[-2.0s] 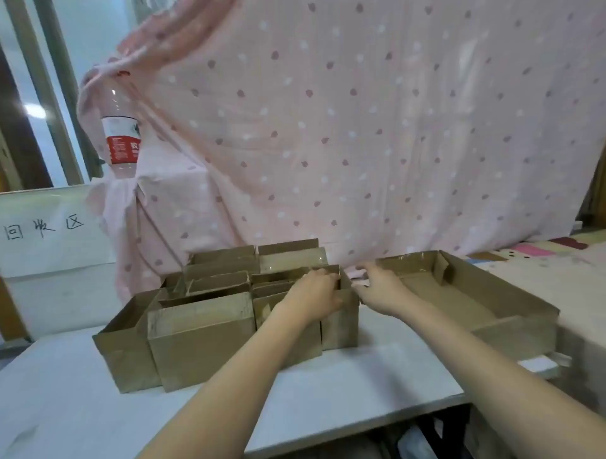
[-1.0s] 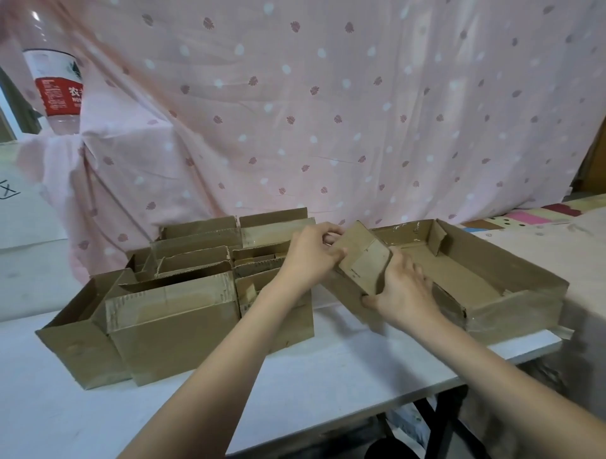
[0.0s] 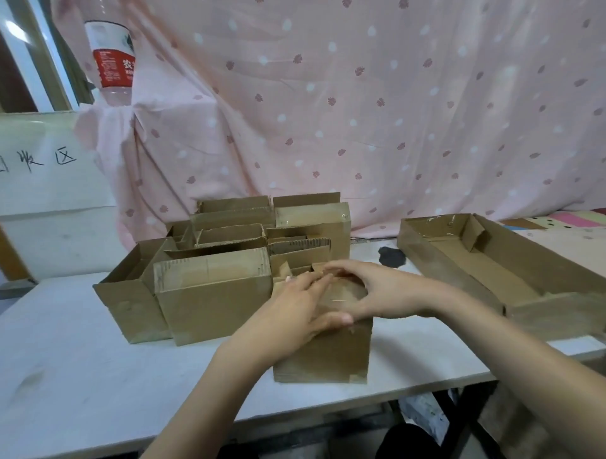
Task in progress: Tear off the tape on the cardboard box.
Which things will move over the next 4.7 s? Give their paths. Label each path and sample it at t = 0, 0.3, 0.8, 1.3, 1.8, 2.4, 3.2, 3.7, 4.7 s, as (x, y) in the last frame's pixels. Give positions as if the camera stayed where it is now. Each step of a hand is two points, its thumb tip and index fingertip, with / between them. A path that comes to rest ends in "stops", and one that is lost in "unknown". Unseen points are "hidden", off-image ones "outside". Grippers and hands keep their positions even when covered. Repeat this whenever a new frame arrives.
left hand: (353, 314)/(334, 271) (354, 321)/(338, 272) (366, 322)/(344, 263) (364, 322)/(344, 262) (363, 327)/(339, 264) (362, 327)/(337, 264) (363, 325)/(336, 265) (359, 324)/(334, 263) (360, 322)/(334, 261)
right hand: (330, 318)/(320, 268) (356, 277)/(346, 277) (356, 277)/(354, 280) (358, 272)/(358, 279) (338, 282)/(355, 280) (347, 271)/(354, 278) (354, 275)/(360, 286) (371, 266)/(355, 264) (378, 288)/(371, 290)

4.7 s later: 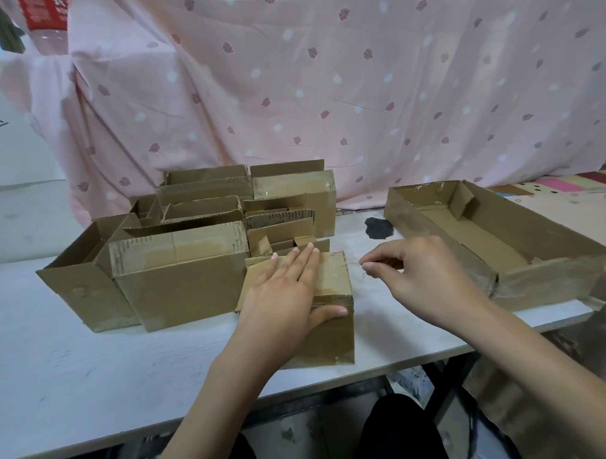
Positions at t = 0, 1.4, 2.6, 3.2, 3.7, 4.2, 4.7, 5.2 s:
piece of clear tape: (346, 274) (348, 273) (349, 275) (354, 279) (365, 278) (357, 283) (357, 283) (356, 292)
left hand: (348, 301)/(319, 235) (352, 304)/(336, 265) (351, 306)/(333, 261) (351, 309)/(337, 272) (355, 309)/(343, 272) (357, 310)/(342, 272) (355, 308)/(339, 271) (357, 308)/(340, 265)
right hand: (368, 263)/(361, 266) (361, 267)/(354, 266) (355, 272)/(343, 270) (365, 275)/(363, 279) (362, 281)/(359, 236) (365, 281)/(356, 282) (359, 280)/(346, 253) (356, 287)/(358, 294)

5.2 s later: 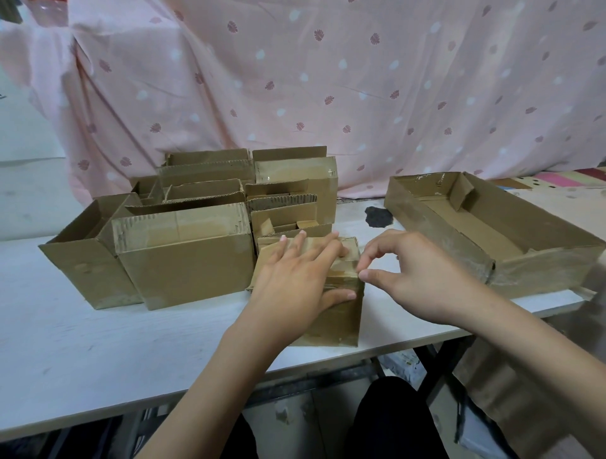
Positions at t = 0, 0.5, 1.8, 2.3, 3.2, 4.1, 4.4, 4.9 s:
small brown cardboard box: (309, 293) (308, 293) (304, 295) (307, 295) (307, 294) (353, 288) (380, 279) (395, 266)
piece of clear tape: (358, 273) (358, 273) (381, 230) (388, 256) (361, 251) (427, 226) (466, 227) (485, 233)
left hand: (357, 289)/(342, 248) (358, 289)/(343, 235) (335, 303)/(328, 229) (347, 303)/(344, 244) (347, 300)/(344, 240) (396, 289)/(389, 235) (423, 284)/(414, 232) (438, 269)/(427, 221)
right hand: (358, 268)/(360, 275) (354, 280)/(347, 250) (406, 222)/(424, 219) (400, 250)/(373, 254) (365, 251)/(349, 250) (431, 221)/(424, 221) (466, 219)/(466, 217) (478, 234)/(485, 233)

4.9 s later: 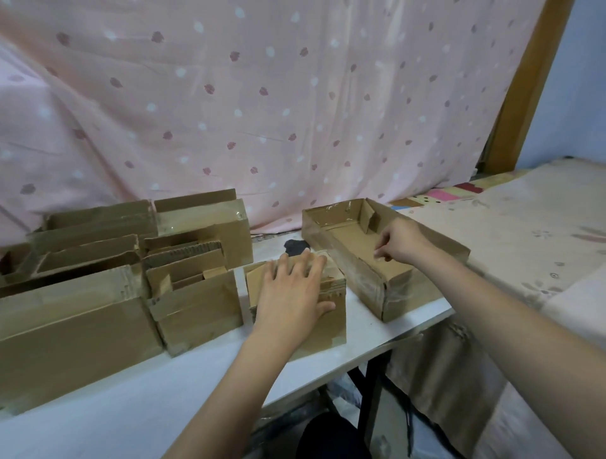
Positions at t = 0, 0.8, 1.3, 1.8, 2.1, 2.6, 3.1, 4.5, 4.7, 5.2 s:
small brown cardboard box: (298, 303) (296, 299) (296, 299) (289, 305) (287, 308) (269, 352) (224, 335) (165, 375) stops
strip of clear tape: hidden hidden hidden hidden hidden hidden (271, 323) (217, 332) stops
left hand: (336, 299)/(321, 255) (335, 294)/(322, 253) (336, 294)/(321, 251) (323, 294)/(313, 254) (298, 293)/(284, 250) (267, 289)/(271, 250) (268, 386)/(249, 264) (219, 381)/(207, 293) (220, 382)/(209, 293) (223, 382)/(213, 294)
right hand: (373, 257)/(378, 255) (380, 273)/(380, 267) (386, 270)/(387, 264) (332, 234)/(328, 236) (314, 321)/(295, 243) (263, 294)/(277, 278) (244, 298)/(262, 326) (222, 299)/(225, 309) (224, 301)/(225, 309) (226, 303)/(225, 309)

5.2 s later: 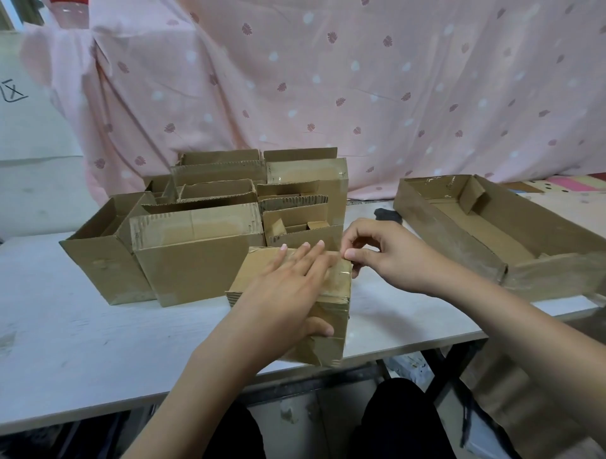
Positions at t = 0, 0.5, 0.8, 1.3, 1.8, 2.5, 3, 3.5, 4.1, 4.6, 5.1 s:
strip of clear tape: (343, 277) (347, 275) (346, 275) (347, 275) (349, 274) (350, 273) (349, 277) (351, 278) (354, 283) (351, 286) (347, 294)
left hand: (342, 322)/(338, 241) (346, 317)/(343, 241) (348, 313)/(338, 239) (350, 313)/(339, 236) (349, 313)/(342, 238) (349, 313)/(342, 237) (349, 313)/(342, 237) (348, 311)/(339, 238) (349, 310)/(338, 237) stops
right hand: (346, 252)/(347, 257) (354, 252)/(351, 253) (348, 259)/(330, 256) (350, 258)/(348, 261) (355, 258)/(350, 256) (355, 262)/(356, 267) (352, 276)/(344, 276) (358, 272)/(353, 274) (362, 281)/(362, 286) (353, 294)/(347, 286) (353, 290)/(351, 297)

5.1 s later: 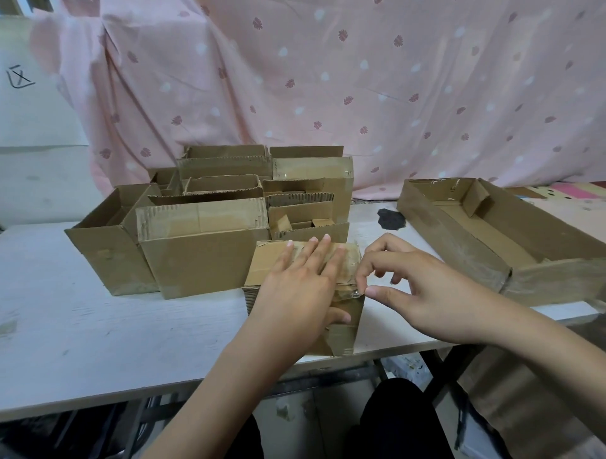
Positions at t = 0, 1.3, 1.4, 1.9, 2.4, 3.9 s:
small brown cardboard box: (306, 295) (306, 296) (307, 297) (301, 296) (295, 299) (292, 296)
strip of clear tape: (354, 291) (379, 273) (377, 274) (371, 275) (362, 283) (391, 255)
left hand: (356, 305)/(346, 232) (362, 311)/(350, 234) (356, 317)/(350, 238) (354, 311)/(340, 239) (362, 287)/(334, 264) (344, 303)/(331, 265)
right hand: (360, 287)/(358, 294) (383, 280)/(401, 275) (392, 281)/(403, 274) (382, 272)/(381, 242) (380, 278)/(366, 280) (413, 242)/(396, 235)

